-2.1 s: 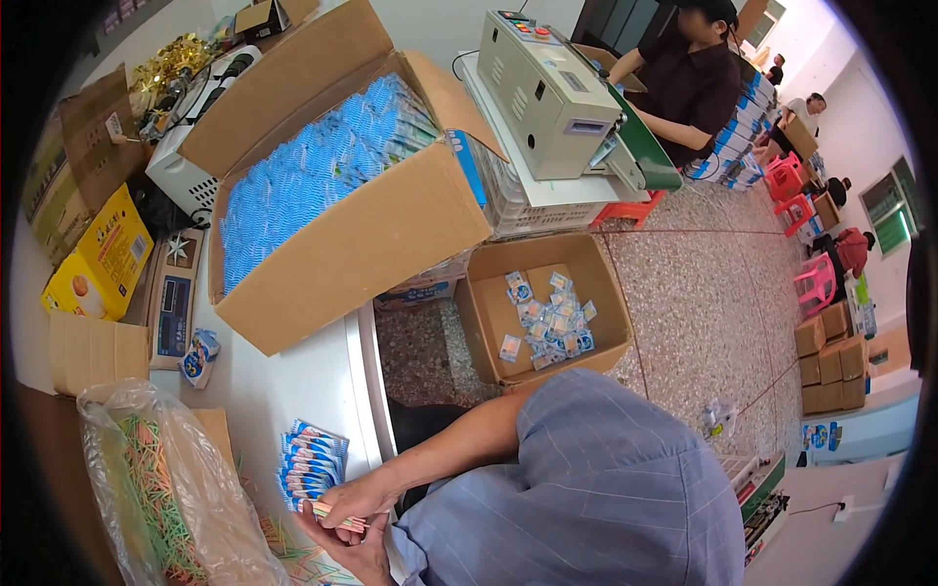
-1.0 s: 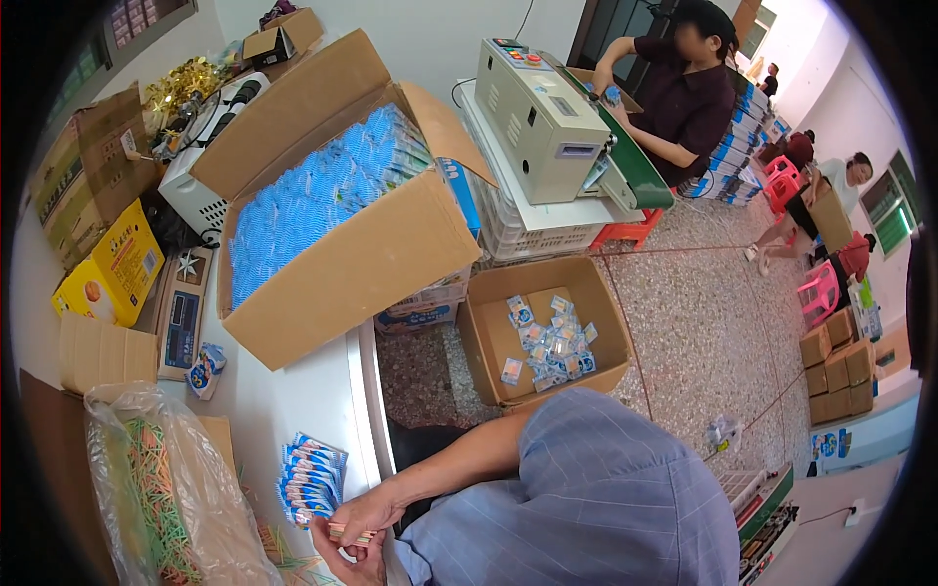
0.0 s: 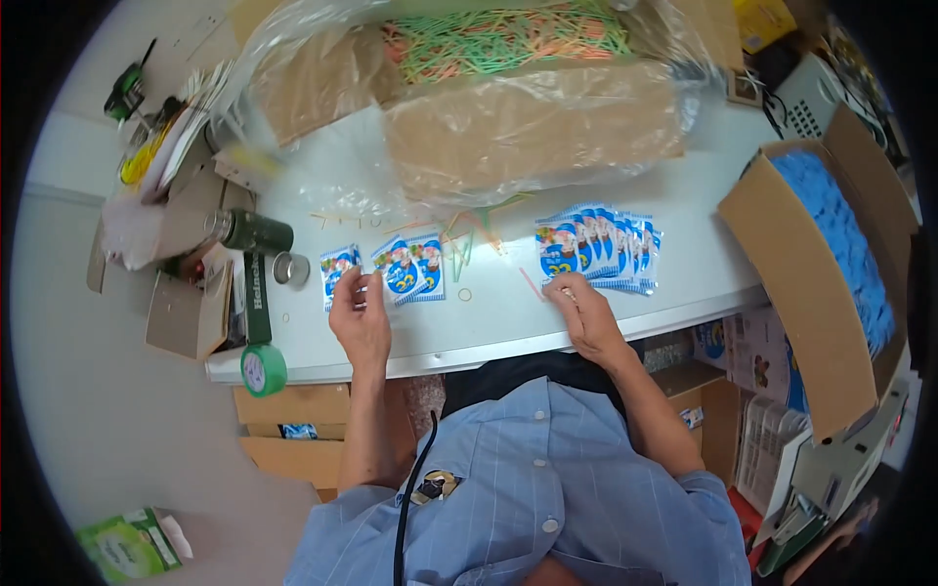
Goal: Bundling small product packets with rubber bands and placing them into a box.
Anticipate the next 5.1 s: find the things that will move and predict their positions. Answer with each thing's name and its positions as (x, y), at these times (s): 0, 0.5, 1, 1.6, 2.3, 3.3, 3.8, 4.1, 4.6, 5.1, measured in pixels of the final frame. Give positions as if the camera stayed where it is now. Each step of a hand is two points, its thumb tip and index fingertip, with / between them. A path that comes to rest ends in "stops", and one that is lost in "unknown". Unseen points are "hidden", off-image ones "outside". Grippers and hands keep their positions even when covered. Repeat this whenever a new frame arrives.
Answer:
bunch of colored candy sticks: (567, 293) (572, 291) (574, 294) (586, 287) (582, 269) (561, 262) hidden hidden hidden hidden
blue and white candy packet: (396, 268) (396, 268) (394, 255) (360, 247) (525, 287) (538, 304) (518, 304) (538, 274) (549, 252) (546, 244)
left hand: (381, 277)/(359, 266) (414, 269)/(392, 277) (388, 267)/(383, 269) (361, 273)/(357, 261) (516, 290)/(522, 286) (528, 303)/(536, 302) (515, 301)/(516, 286) (526, 267)/(519, 253) (554, 282)/(547, 253) (405, 266)/(389, 257)
right hand: (557, 294)/(550, 292) (562, 291)/(555, 289) (562, 292)/(554, 289) (597, 262)/(589, 260) (604, 239)/(593, 231) (577, 241)/(563, 236) (516, 299)/(515, 259) (543, 267)/(547, 266) (599, 219)/(605, 212) (558, 54)/(550, 45)

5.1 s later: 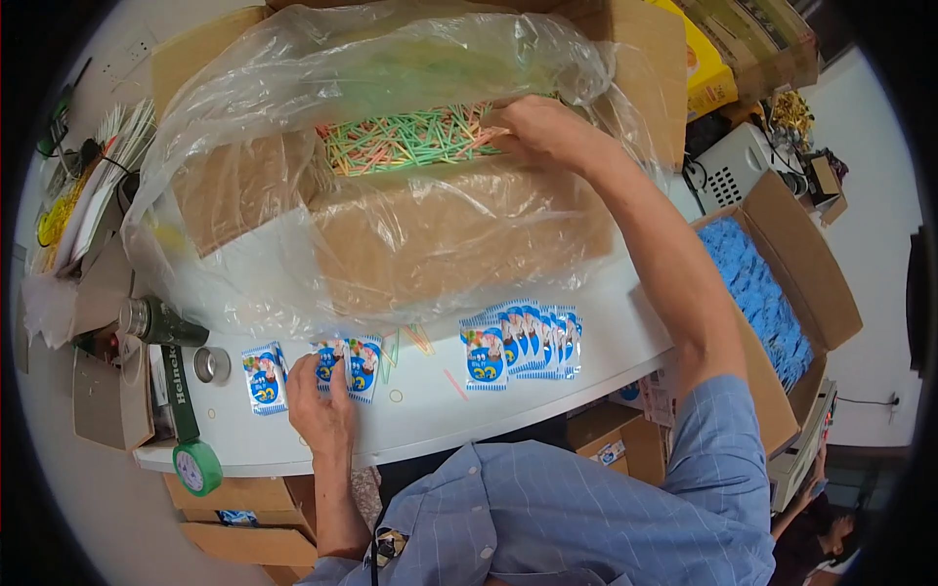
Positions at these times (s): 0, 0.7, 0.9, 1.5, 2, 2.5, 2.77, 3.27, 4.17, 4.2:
bunch of colored candy sticks: hidden hidden hidden hidden (488, 102) (450, 364) (440, 403) (445, 385) stops
left hand: (334, 368)/(317, 359) (333, 366)/(325, 359) (333, 365)/(326, 358) (333, 376)/(319, 363) (354, 334)/(336, 308) (416, 303)/(441, 290) (407, 344)/(443, 356) (406, 393)/(396, 374) (442, 408)/(442, 412) (440, 409)/(439, 412)
right hand: (501, 144)/(494, 132) (497, 142)/(493, 132) (490, 144)/(493, 130) (500, 145)/(490, 122) (485, 116)/(502, 136) (438, 369)/(445, 392) (424, 391)/(420, 416) (425, 357)/(423, 377) (442, 372)/(426, 383) (439, 377)/(425, 386)

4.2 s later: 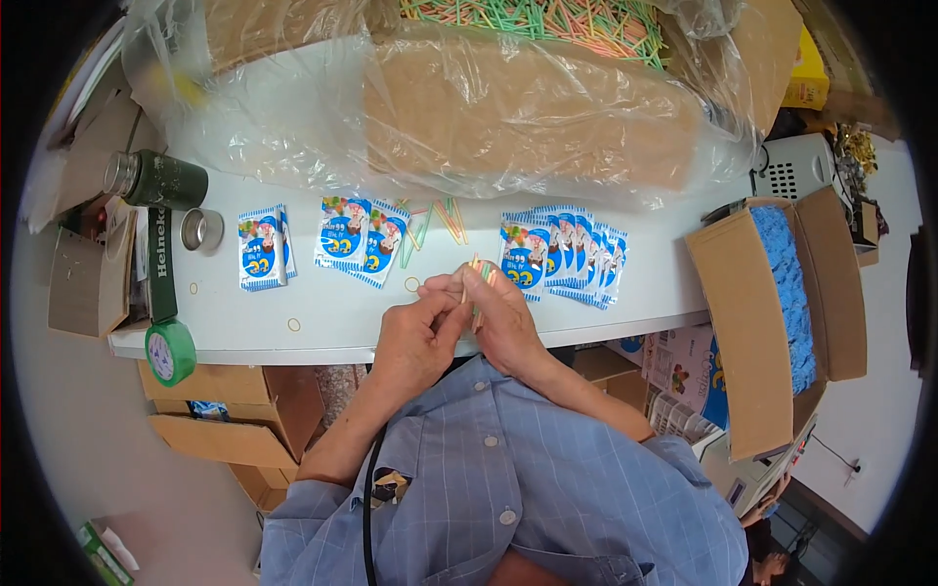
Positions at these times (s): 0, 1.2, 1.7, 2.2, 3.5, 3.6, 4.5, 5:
bunch of colored candy sticks: (476, 286) (446, 292) (484, 263) (520, 247) (480, 251) (472, 246) (497, 248) (502, 250)
blue and white candy packet: (342, 233) (356, 231) (348, 242) (457, 304) (467, 292) (464, 290) (472, 300) (474, 302)
left hand: (464, 308)/(460, 312) (339, 231)/(332, 215) (345, 242)/(350, 232) (439, 303)/(445, 304) (465, 287)/(467, 265) (460, 281)/(463, 260) (465, 289)/(470, 273) (465, 292)/(473, 277)
right hand: (473, 270)/(452, 278) (438, 294)/(428, 282) (502, 231)/(487, 234) (552, 214)/(526, 214) (495, 232)/(468, 237) (502, 230)/(473, 229) (536, 214)/(511, 202) (536, 216)/(511, 204)

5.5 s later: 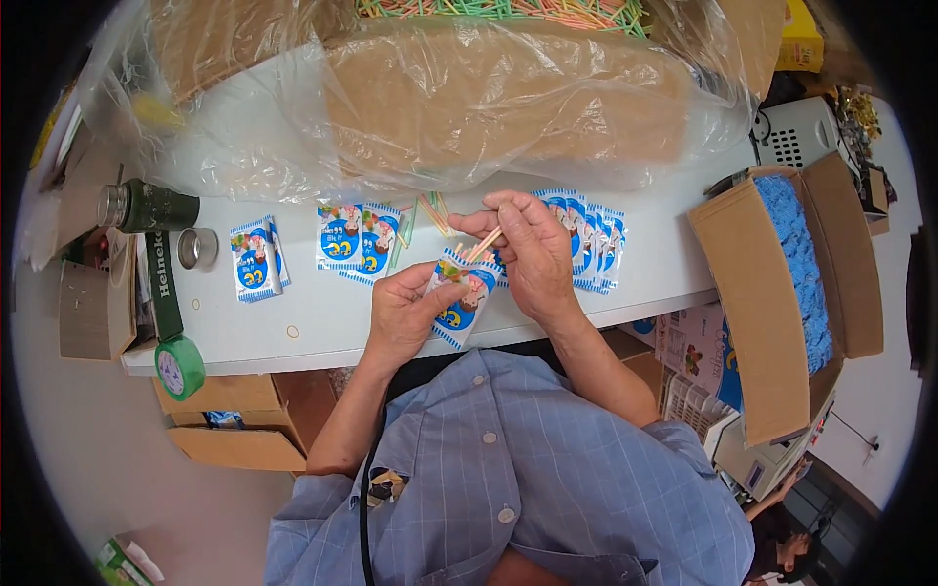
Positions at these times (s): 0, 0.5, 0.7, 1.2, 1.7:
blue and white candy packet: (460, 296) (454, 292) (462, 278) (498, 235) (506, 231)
left hand: (460, 287)/(466, 270) (459, 279)/(461, 258) (471, 257)/(471, 251) (500, 255)/(468, 206) (532, 254)/(495, 198)
right hand: (509, 209)/(485, 201) (447, 297)/(438, 233) (541, 233)/(555, 197) (565, 228)/(611, 243) (551, 261)/(569, 221)

